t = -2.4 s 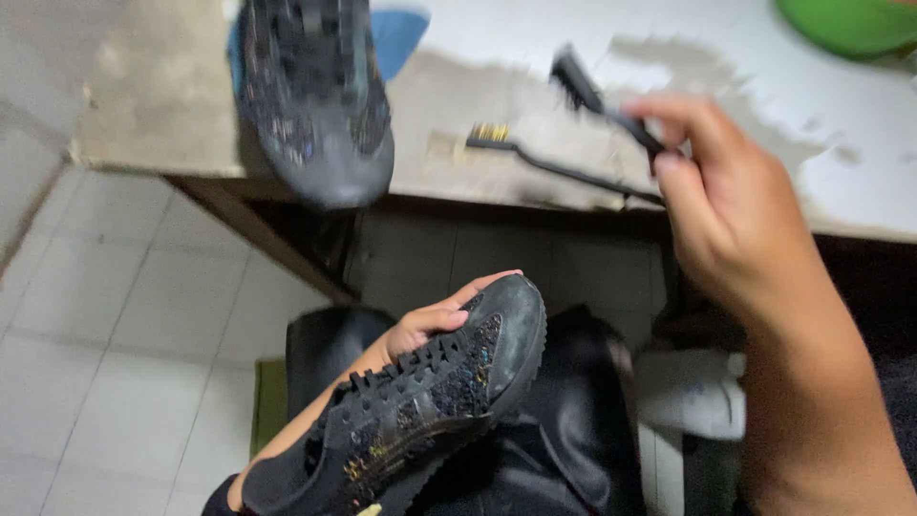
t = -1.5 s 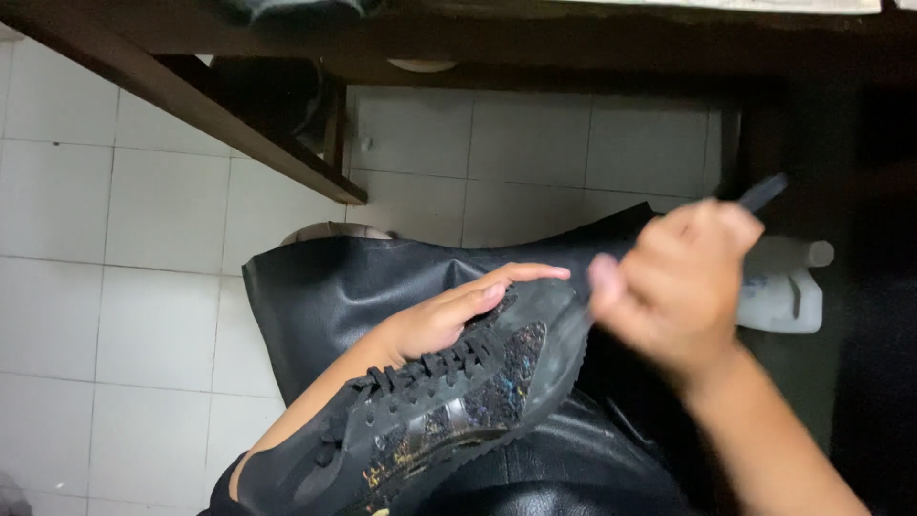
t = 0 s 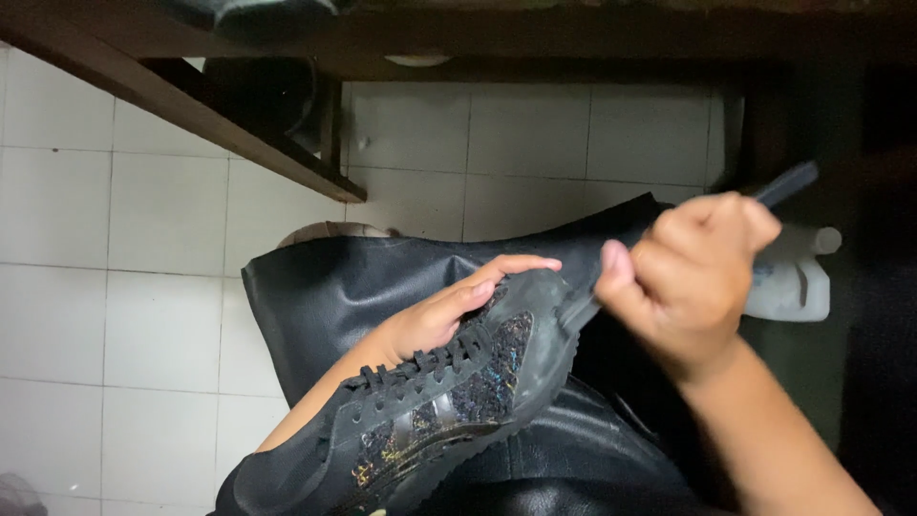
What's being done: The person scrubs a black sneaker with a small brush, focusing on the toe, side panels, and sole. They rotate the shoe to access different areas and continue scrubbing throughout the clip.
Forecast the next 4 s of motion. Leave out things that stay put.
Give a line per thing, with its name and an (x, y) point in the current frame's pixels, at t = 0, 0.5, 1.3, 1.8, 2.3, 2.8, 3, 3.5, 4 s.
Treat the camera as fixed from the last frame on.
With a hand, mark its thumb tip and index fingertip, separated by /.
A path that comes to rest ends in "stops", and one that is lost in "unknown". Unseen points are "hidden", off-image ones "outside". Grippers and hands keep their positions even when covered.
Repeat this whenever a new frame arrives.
small black-bristled brush: (688, 247) (655, 283) (725, 265) (676, 302) (694, 255) (624, 334) (690, 249) (626, 324) (665, 251)
left hand: (491, 284)/(550, 267) (494, 289)/(552, 269) (483, 299)/(557, 271) (484, 293)/(552, 269) (484, 271)/(540, 268) (478, 277)/(544, 266) (472, 273)/(541, 262) (474, 275)/(539, 263) (475, 281)/(541, 269)
right hand: (601, 260)/(642, 296) (576, 287)/(621, 320) (647, 250)/(671, 304) (581, 304)/(631, 349) (596, 255)/(637, 314) (543, 325)/(588, 361) (594, 257)/(640, 307) (546, 312)/(591, 354) (580, 253)/(623, 303)

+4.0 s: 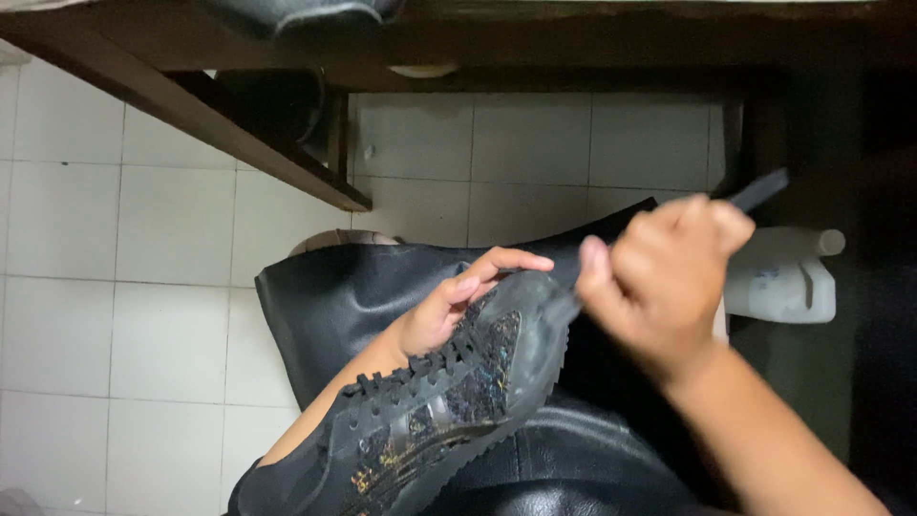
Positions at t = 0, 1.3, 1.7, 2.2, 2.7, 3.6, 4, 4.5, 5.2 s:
small black-bristled brush: (666, 247) (673, 238) (656, 269) (650, 267) (653, 281) (671, 234) (673, 226) (646, 287) (674, 275)
right hand: (584, 250)/(627, 298) (592, 244)/(631, 289) (578, 269)/(621, 309) (583, 257)/(625, 302) (567, 281)/(613, 323) (582, 240)/(627, 296) (591, 231)/(628, 279) (573, 274)/(619, 323) (598, 263)/(643, 310)

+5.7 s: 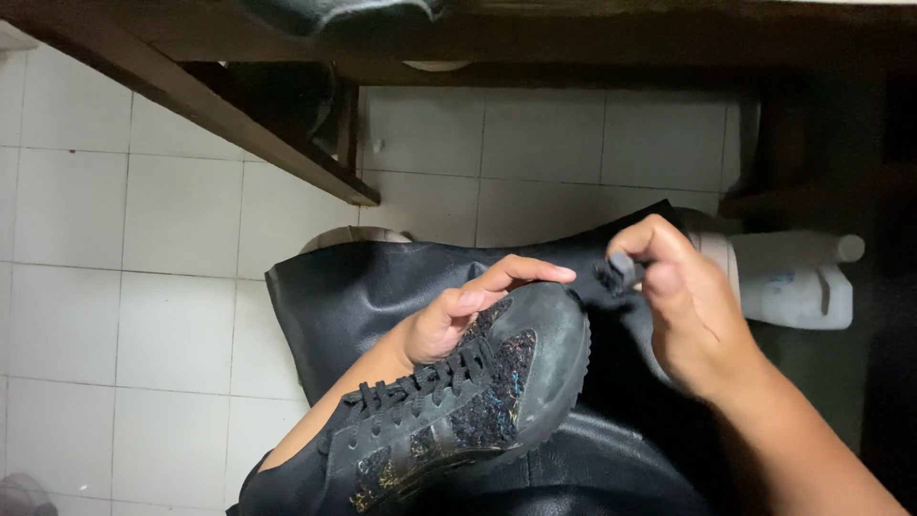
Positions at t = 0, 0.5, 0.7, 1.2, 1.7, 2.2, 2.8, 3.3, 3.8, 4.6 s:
black sneaker with glittery panels: (441, 407) (433, 422) (441, 442) (482, 501) (486, 501) (472, 466) (465, 456) (467, 451) (448, 420) (427, 410)
small black-bristled brush: (630, 281) (609, 315) (633, 319) (683, 373) (691, 371) (653, 355) (645, 343) (643, 353) (615, 313) (604, 292)
left hand: (491, 296)/(565, 277) (482, 311)/(574, 290) (487, 341)/(590, 315) (537, 423)/(637, 372) (537, 401)/(642, 369) (522, 358)/(621, 334) (509, 346)/(613, 323) (513, 327)/(611, 306) (493, 292)/(584, 282) (469, 266)/(555, 261)
right hand: (651, 274)/(614, 277) (552, 383)/(561, 271) (583, 382)/(574, 281) (657, 403)/(608, 316) (644, 437)/(619, 313) (595, 472)/(599, 294) (583, 411)/(597, 289) (589, 471)/(614, 256) (548, 384)/(583, 244) (540, 349)/(570, 239)

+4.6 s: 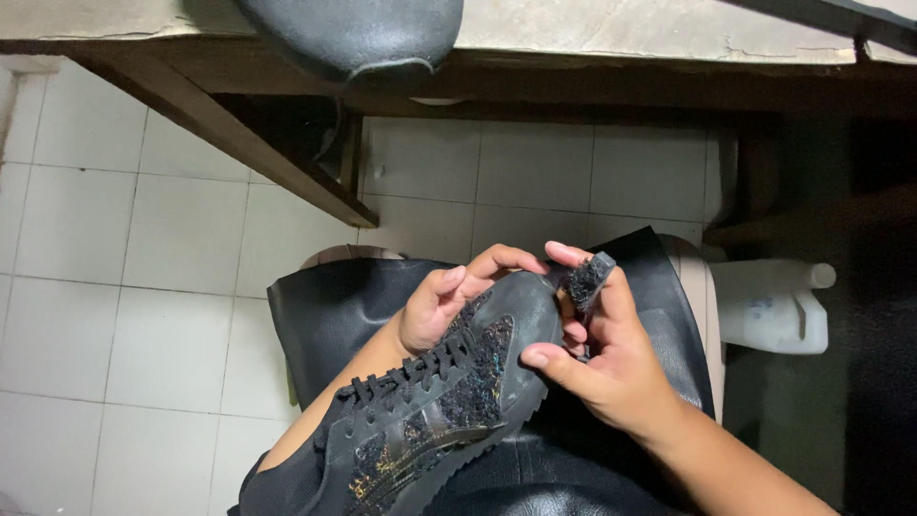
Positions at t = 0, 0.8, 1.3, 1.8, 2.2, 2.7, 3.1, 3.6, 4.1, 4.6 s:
small black-bristled brush: (586, 301) (589, 295) (581, 300) (589, 290) (582, 307) (658, 279) (670, 277) (642, 301) (616, 320) (633, 319)
left hand: (465, 273)/(542, 272) (478, 277)/(550, 272) (477, 279)/(544, 277) (482, 288)/(550, 281) (483, 290)/(552, 279) (484, 286)/(554, 284) (491, 289)/(556, 286) (488, 289)/(554, 285) (494, 293)/(557, 288) (487, 284)/(554, 285)
right hand: (529, 353)/(556, 254) (541, 323)/(558, 235) (515, 382)/(558, 253) (538, 336)/(553, 244) (551, 393)/(563, 251) (551, 306)/(596, 311) (574, 296)/(623, 316) (552, 307)/(603, 336) (536, 318)/(591, 357) (548, 316)/(598, 352)

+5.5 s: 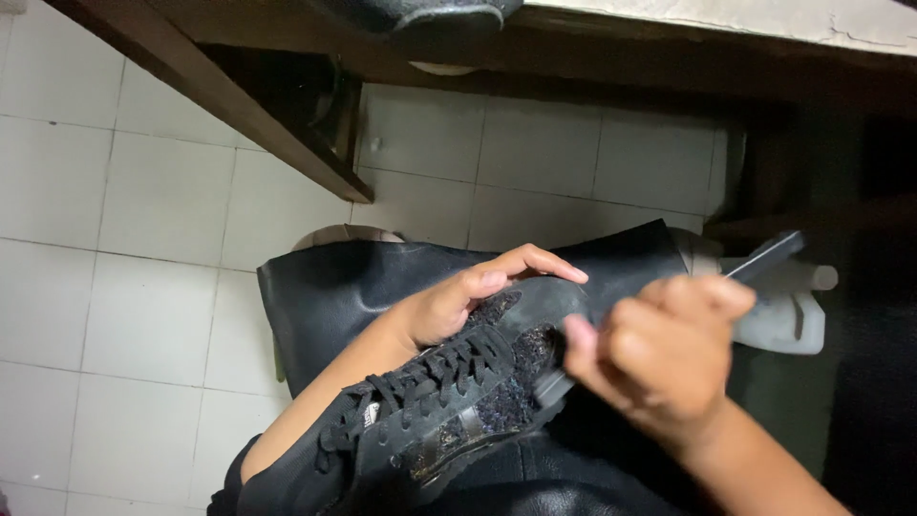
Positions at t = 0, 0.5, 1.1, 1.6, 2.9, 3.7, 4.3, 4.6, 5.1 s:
small black-bristled brush: (668, 315) (690, 303) (726, 259) (686, 311) (706, 265) (712, 292) (687, 343) (709, 294) (708, 294)
left hand: (504, 273)/(573, 278) (487, 263)/(568, 267) (483, 265)/(569, 264) (478, 254)/(560, 257) (499, 260)/(570, 271) (499, 297)/(576, 284) (479, 286)/(566, 276) (480, 283)/(566, 277) (470, 278)/(555, 273)
right hand: (582, 306)/(629, 349) (614, 283)/(654, 340) (633, 248)/(668, 314) (595, 295)/(634, 355) (617, 249)/(654, 317) (636, 274)/(677, 337) (596, 333)/(635, 374) (629, 279)/(667, 348) (625, 274)/(661, 342)

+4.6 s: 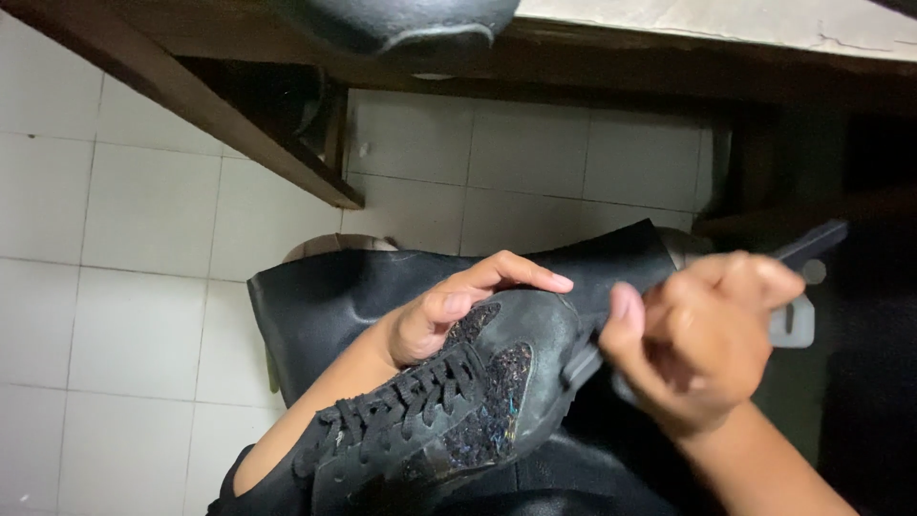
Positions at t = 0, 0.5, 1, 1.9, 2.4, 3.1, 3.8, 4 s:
small black-bristled brush: (702, 301) (701, 301) (654, 333) (662, 349) (651, 333) (721, 326) (729, 291) (692, 319)
left hand: (470, 297)/(558, 287) (460, 292)/(547, 283) (427, 272)/(527, 267) (434, 274)/(533, 267) (433, 274)/(532, 270) (456, 293)/(565, 290) (473, 289)/(564, 291) (478, 287)/(566, 289)
right hand: (622, 287)/(662, 357) (617, 283)/(656, 351) (612, 369)/(565, 317) (631, 425)/(563, 364) (593, 388)/(559, 321) (675, 373)/(657, 321) (636, 316)/(655, 327) (592, 364)/(604, 365)

